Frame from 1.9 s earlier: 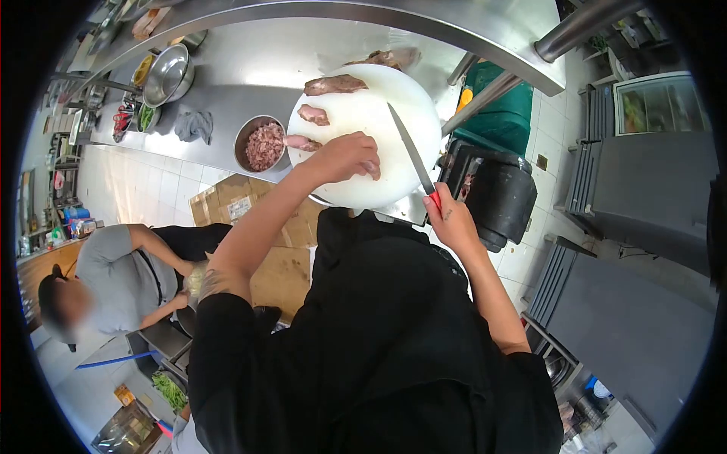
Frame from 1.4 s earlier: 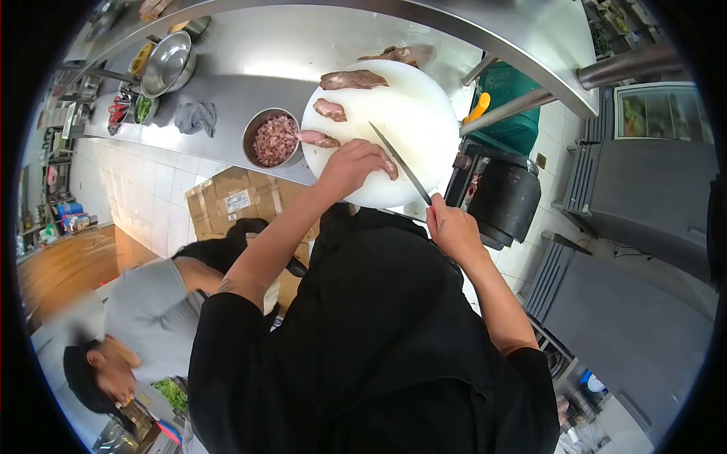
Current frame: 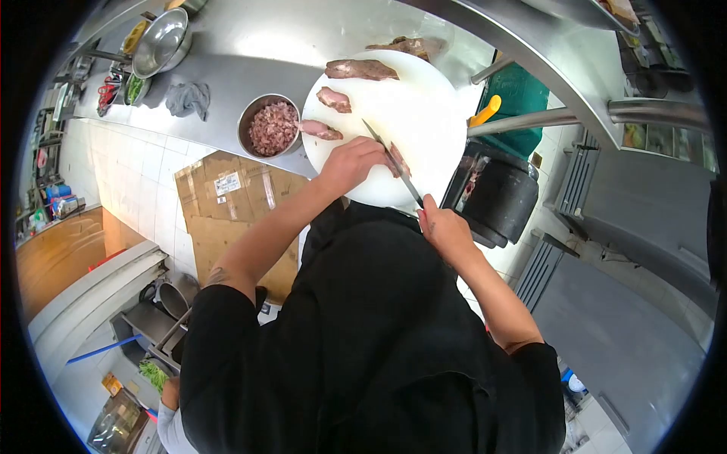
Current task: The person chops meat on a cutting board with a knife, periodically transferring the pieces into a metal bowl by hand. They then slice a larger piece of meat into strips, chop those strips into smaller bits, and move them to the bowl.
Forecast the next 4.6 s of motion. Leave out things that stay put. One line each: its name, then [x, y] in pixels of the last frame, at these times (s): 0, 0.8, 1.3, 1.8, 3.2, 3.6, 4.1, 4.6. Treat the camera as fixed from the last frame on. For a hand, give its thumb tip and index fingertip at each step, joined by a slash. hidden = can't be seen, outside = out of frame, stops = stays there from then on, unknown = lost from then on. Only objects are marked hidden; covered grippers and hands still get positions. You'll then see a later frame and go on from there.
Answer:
red-handled kitchen knife: [404, 178] [404, 179] [416, 183] [445, 180] [445, 174] [447, 174] [442, 171] [421, 191]
small piece of meat: [320, 129] [320, 129] [320, 129] [320, 129] [331, 135] [352, 146] [387, 161] [389, 164]
left hand: [375, 161]/[385, 160] [373, 161]/[383, 161] [364, 166]/[372, 159] [372, 163]/[387, 133] [338, 144]/[352, 119] [343, 152]/[357, 137] [376, 164]/[386, 146] [381, 167]/[386, 166]
right hand: [420, 213]/[429, 211] [417, 209]/[425, 206] [434, 225]/[433, 197] [449, 220]/[454, 195] [449, 215]/[454, 194] [452, 215]/[457, 191] [449, 206]/[458, 204] [440, 225]/[448, 222]

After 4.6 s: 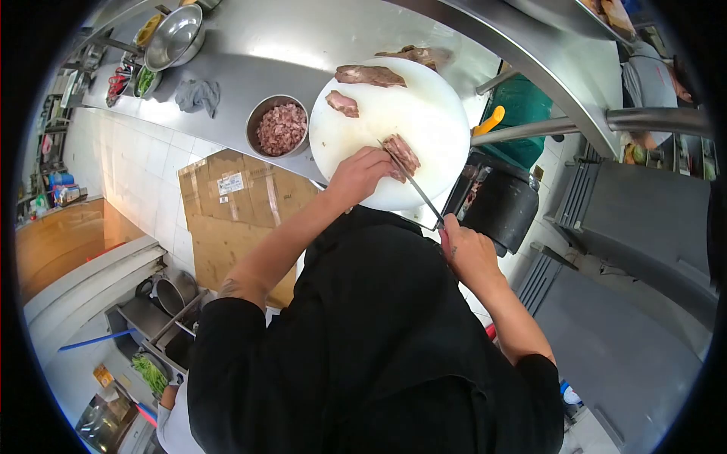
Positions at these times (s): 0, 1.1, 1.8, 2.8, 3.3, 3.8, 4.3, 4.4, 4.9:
red-handled kitchen knife: [424, 196] [412, 187] [417, 183] [449, 181] [450, 182] [409, 199] [401, 189] [406, 200] [404, 199]
small piece of meat: [342, 104] [342, 104] [342, 104] [347, 106] [380, 173] stops
left hand: [386, 172]/[391, 170] [380, 172]/[387, 171] [385, 170]/[386, 167] [336, 112]/[352, 100] [372, 183]/[388, 152] [372, 181]/[380, 180] [370, 180]/[378, 179] stops
right hand: [441, 230]/[449, 227] [432, 220]/[441, 218] [431, 222]/[436, 206] [448, 221]/[455, 202] [451, 215]/[457, 208] [428, 234]/[437, 230] [422, 223]/[431, 220] [428, 235]/[437, 231] [425, 234]/[434, 231]

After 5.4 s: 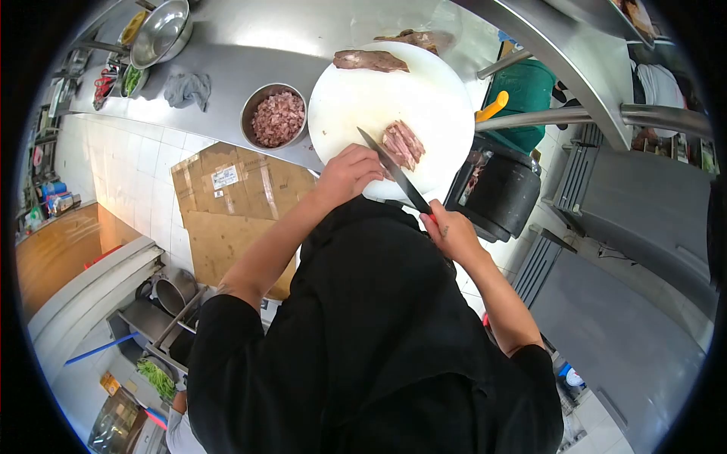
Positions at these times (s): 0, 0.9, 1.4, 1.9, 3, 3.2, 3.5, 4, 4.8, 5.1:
red-handled kitchen knife: [407, 185] [416, 189] [487, 190] [438, 166] [424, 162] [426, 159] [431, 160] [423, 164] [423, 160] [414, 158]
pile of cut meat: hidden [404, 149] [402, 160] [391, 142] stops
left hand: [377, 175]/[380, 171] [398, 184]/[397, 157] [388, 189]/[429, 152] [412, 151]/[394, 116] [396, 146]/[395, 140] [399, 150]/[397, 138] [391, 146]/[383, 125] [398, 150]/[398, 139] [395, 153]/[392, 140] [394, 154]/[392, 141]
right hand: [423, 218]/[432, 212] [438, 232]/[437, 205] [485, 231]/[492, 215] [449, 199]/[453, 185] [438, 198]/[445, 190] [440, 190]/[447, 185] [446, 194]/[456, 192] [439, 198]/[450, 199] [440, 194]/[452, 194] [427, 192]/[439, 191]

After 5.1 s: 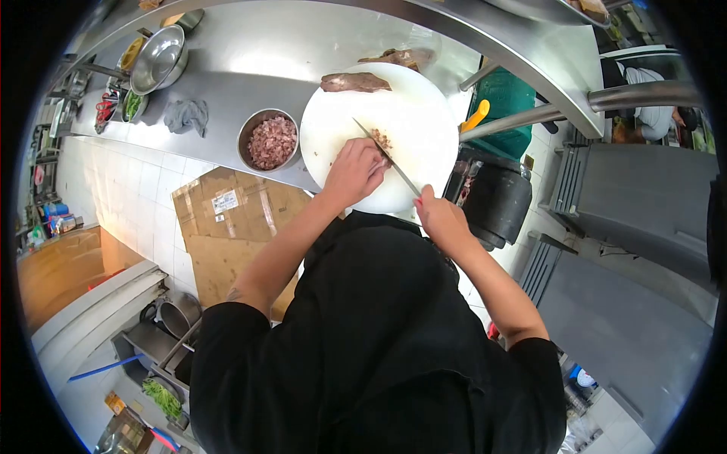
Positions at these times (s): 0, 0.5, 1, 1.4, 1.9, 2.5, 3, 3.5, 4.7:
red-handled kitchen knife: [401, 173] [397, 168] [394, 162] [404, 178] [380, 150] [382, 154] [382, 160] [401, 184] [398, 186]
left hand: [382, 169]/[378, 157] [377, 170]/[368, 153] [377, 171]/[370, 155] [377, 173]/[374, 158] [377, 172]/[372, 159] [375, 172]/[371, 160] [373, 173]/[368, 160] [374, 171]/[368, 160] [367, 173]/[363, 165]
right hand: [416, 203]/[428, 202] [415, 199]/[422, 194] [410, 192]/[417, 188] [427, 211]/[432, 205] [402, 176]/[406, 171] [403, 179]/[409, 175] [400, 186]/[407, 181] [427, 215]/[433, 210] [423, 215]/[429, 210]

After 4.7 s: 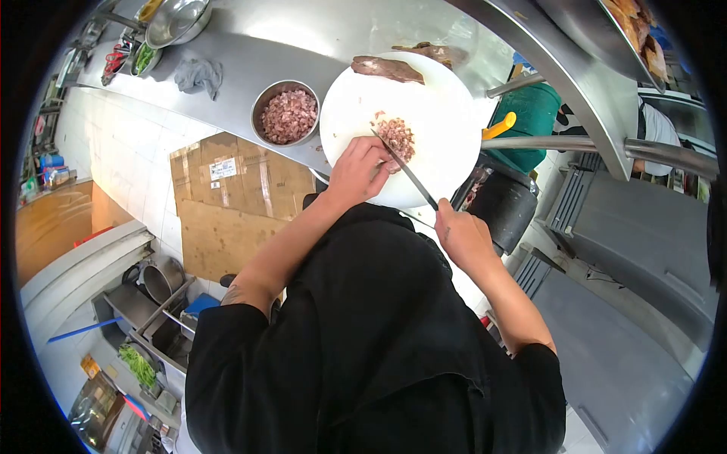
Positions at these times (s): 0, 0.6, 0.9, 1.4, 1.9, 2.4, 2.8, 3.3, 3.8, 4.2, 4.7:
red-handled kitchen knife: [417, 183] [424, 161] [434, 169] [412, 180] [393, 154] [395, 165] [410, 162] [409, 184] [403, 181] [402, 176] [390, 169]
left hand: [386, 164]/[384, 156] [360, 107]/[359, 97] [366, 136]/[372, 134] [380, 162]/[379, 154] [379, 163]/[377, 156] [378, 163]/[378, 157] [353, 142]/[347, 133] [370, 163]/[369, 156] stops
right hand: [438, 217]/[444, 213] [434, 195]/[440, 197] [438, 199]/[445, 201] [433, 215]/[441, 213] [413, 184]/[419, 179] [412, 199]/[418, 193] [420, 197]/[430, 196] [429, 223]/[439, 218] [419, 217]/[430, 216] [422, 212]/[433, 209] [407, 200]/[416, 196]

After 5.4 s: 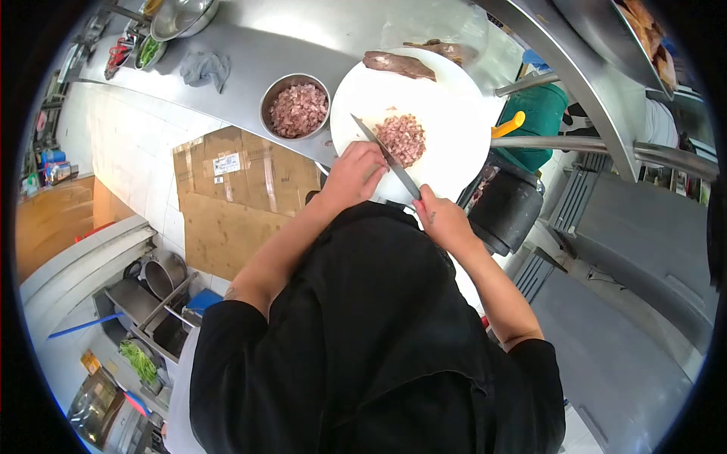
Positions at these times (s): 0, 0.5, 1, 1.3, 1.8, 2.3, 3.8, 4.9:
red-handled kitchen knife: [400, 171] [423, 171] [409, 182] [400, 172] [397, 172] [419, 165] [463, 195] [337, 165]
pile of cut meat: [400, 141] [402, 141] [403, 142] [403, 141] [403, 141] [401, 142] [421, 138] [335, 107]
left hand: [381, 167]/[380, 162] [353, 131]/[360, 120] [379, 173]/[382, 165] [377, 169]/[380, 165] [370, 172]/[374, 167] [375, 181]/[388, 173] [426, 148]/[426, 112] [351, 84]/[349, 72]
right hand: [415, 203]/[425, 199] [434, 211]/[443, 207] [429, 221]/[440, 215] [418, 206]/[427, 202] [416, 206]/[426, 200] [433, 202]/[435, 181] [462, 221]/[457, 222] [325, 188]/[338, 187]

